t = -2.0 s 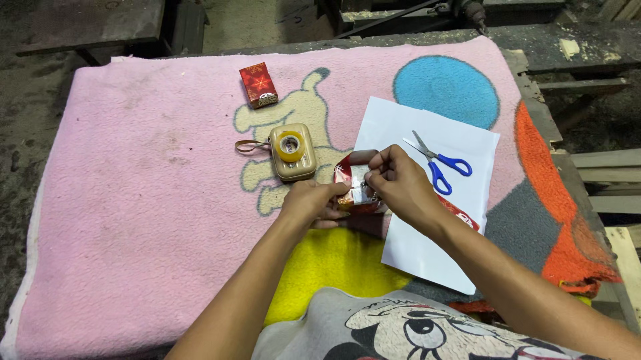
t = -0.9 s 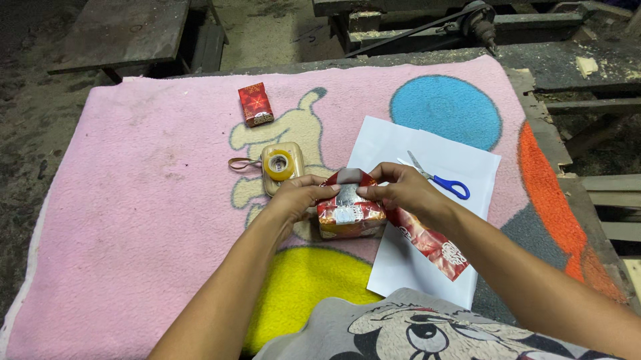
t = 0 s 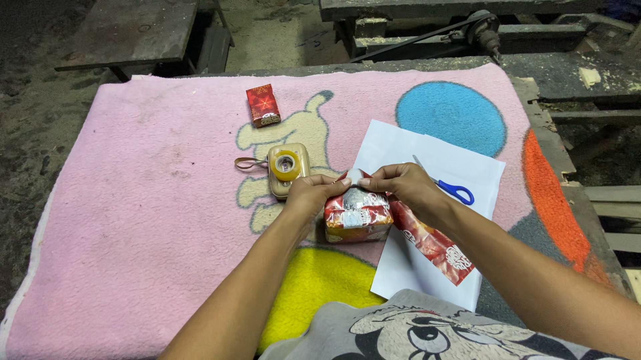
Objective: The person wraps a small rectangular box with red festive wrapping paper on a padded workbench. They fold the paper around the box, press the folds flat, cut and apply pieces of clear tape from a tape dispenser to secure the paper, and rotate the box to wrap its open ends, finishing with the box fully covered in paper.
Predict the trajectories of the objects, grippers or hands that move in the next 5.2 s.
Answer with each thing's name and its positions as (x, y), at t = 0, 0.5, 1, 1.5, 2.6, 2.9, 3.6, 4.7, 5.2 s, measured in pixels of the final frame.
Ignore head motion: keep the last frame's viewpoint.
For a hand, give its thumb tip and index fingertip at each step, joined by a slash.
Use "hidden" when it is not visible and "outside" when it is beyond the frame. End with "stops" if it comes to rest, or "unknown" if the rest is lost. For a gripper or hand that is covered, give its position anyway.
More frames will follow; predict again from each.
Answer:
larger box in red wrapping paper: (358, 211) (363, 214) (376, 214) stops
yellowish roll of clear tape: (285, 165) (285, 165) (296, 164) (312, 153) (360, 165) (368, 164) (366, 166) (335, 170) (340, 168)
left hand: (348, 181)/(346, 186) (352, 170)/(351, 189) (317, 188)/(303, 169) (335, 175)/(325, 166) (387, 165)/(367, 156) (403, 160)/(392, 152) (398, 160)/(389, 153) (348, 176)/(343, 158) (356, 167)/(342, 138)
right hand: (363, 184)/(365, 190) (373, 177)/(371, 193) (433, 162)/(415, 179) (412, 161)/(404, 158) (387, 149)/(388, 150) (403, 136)/(406, 134) (430, 139)/(420, 133) (438, 175)/(430, 171) (432, 196)/(434, 188)

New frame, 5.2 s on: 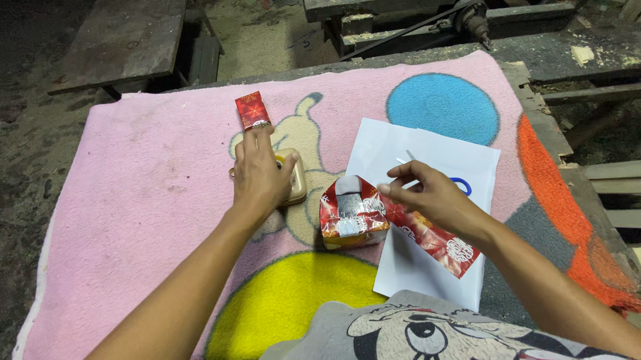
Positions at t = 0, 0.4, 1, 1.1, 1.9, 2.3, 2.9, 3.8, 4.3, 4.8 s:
larger box in red wrapping paper: (354, 215) (355, 211) (366, 163) (383, 163) (362, 204) stops
left hand: (296, 160)/(277, 126) (343, 249)/(332, 186) (387, 178)/(338, 156) (376, 204)/(331, 142) (344, 225)/(328, 187) (347, 227)/(348, 214) (359, 216)/(348, 214) (361, 214)/(348, 216) (362, 208)/(336, 181) (362, 204)/(345, 188)
right hand: (384, 191)/(392, 180) (367, 245)/(369, 190) (372, 195)/(401, 121) (390, 189)/(400, 119) (374, 235)/(367, 185) (385, 227)/(384, 204) (384, 213)/(383, 215) (382, 211)/(386, 214) (381, 207)/(399, 195) (377, 202)/(386, 183)

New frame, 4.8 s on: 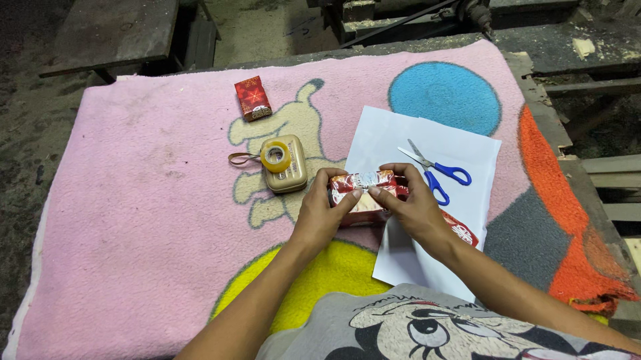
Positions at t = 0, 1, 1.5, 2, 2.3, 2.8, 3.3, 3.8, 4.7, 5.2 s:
yellowish roll of clear tape: (275, 156) (275, 156) (275, 156) (275, 156) (283, 158) (287, 157) (348, 143) (362, 157) (375, 160) (388, 167)
left hand: (359, 192)/(342, 176) (365, 194)/(354, 171) (368, 204)/(354, 175) (367, 198)/(351, 170) (303, 186)/(289, 168) (298, 169)/(285, 157) (352, 156)/(341, 152) (374, 149)/(369, 118) (383, 147)/(375, 118) (395, 149)/(385, 125)
right hand: (374, 191)/(383, 173) (374, 192)/(385, 172) (388, 205)/(385, 179) (383, 196)/(383, 177) (381, 196)/(385, 172) (382, 196)/(394, 161) (367, 119)/(358, 128) (373, 120)/(377, 117) (370, 108)/(375, 102) (376, 115)/(380, 112)

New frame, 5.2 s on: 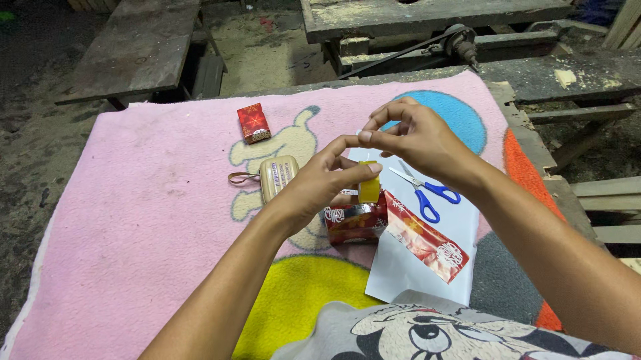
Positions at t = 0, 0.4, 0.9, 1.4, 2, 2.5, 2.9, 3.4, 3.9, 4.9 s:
yellowish roll of clear tape: (369, 182) (360, 181) (358, 176) (341, 174) (329, 170) (328, 176) (326, 176) (287, 174) (281, 177) (281, 177)
blue-handled scissors: (422, 189) (422, 189) (423, 190) (424, 153) (405, 146) (402, 150) (400, 155) (426, 173) (419, 191) (416, 184)
left hand: (378, 167)/(371, 146) (367, 169)/(359, 146) (363, 171)/(361, 141) (351, 167)/(351, 137) (344, 163)/(349, 133) (348, 177)/(356, 142) (341, 185)/(348, 134) (296, 197)/(301, 142) (320, 182)/(305, 145) (342, 187)/(359, 172)
right hand: (361, 137)/(366, 135) (425, 177)/(429, 174) (432, 213)/(449, 201) (432, 177)/(430, 185) (430, 170)/(441, 161) (433, 172)/(445, 167) (427, 181)/(433, 166) (436, 195)/(455, 175) (431, 202)/(445, 184) (366, 161)/(365, 160)

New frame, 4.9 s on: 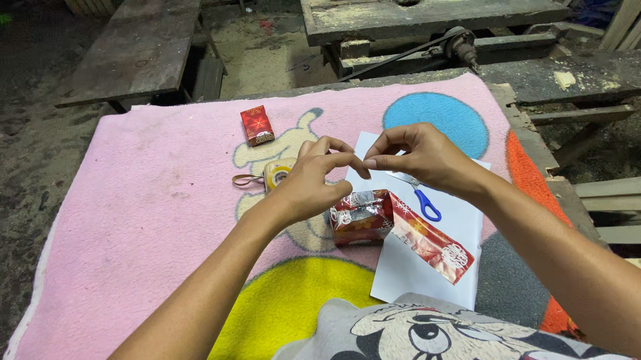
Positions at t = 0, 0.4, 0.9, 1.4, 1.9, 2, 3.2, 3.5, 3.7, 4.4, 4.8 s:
left hand: (344, 192)/(361, 176) (350, 214)/(341, 195) (350, 228)/(341, 225) (351, 220)/(336, 222) (355, 224)/(340, 200) (356, 223)/(341, 201) (361, 225)/(345, 201) (360, 225)/(344, 202) (360, 226)/(344, 203) stops
right hand: (369, 165)/(368, 164) (392, 165)/(389, 165) (380, 219)/(387, 189) (381, 218)/(394, 189) (376, 219)/(390, 184) (378, 210)/(383, 194) (371, 216)/(379, 218) (370, 219)/(379, 218) (369, 219)/(379, 218) (366, 222)/(385, 200) (373, 215)/(384, 202)

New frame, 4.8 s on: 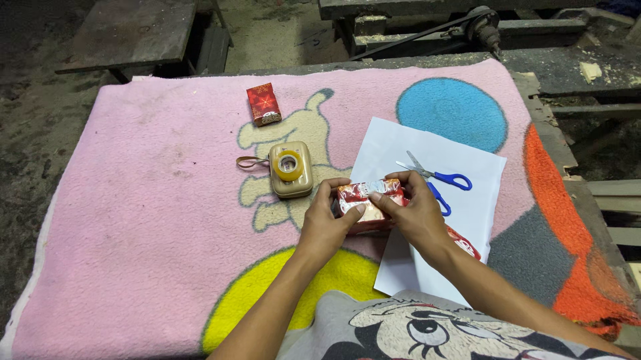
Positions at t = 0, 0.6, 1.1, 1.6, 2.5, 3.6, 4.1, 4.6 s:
yellowish roll of clear tape: (288, 165) (288, 165) (288, 160) (298, 154) (374, 153) (387, 169) (384, 173) (355, 157)
left hand: (362, 209)/(347, 184) (361, 197)/(345, 186) (295, 182)/(286, 161) (311, 170)/(300, 160) (392, 151)/(370, 131) (401, 145)/(394, 132) (398, 164)/(388, 136) (372, 150)/(358, 118)
right hand: (375, 194)/(387, 182) (381, 193)/(388, 180) (435, 171)/(420, 177) (400, 160)/(396, 154) (389, 133)/(390, 129) (400, 99)/(391, 92) (426, 201)/(451, 181) (435, 195)/(449, 183)

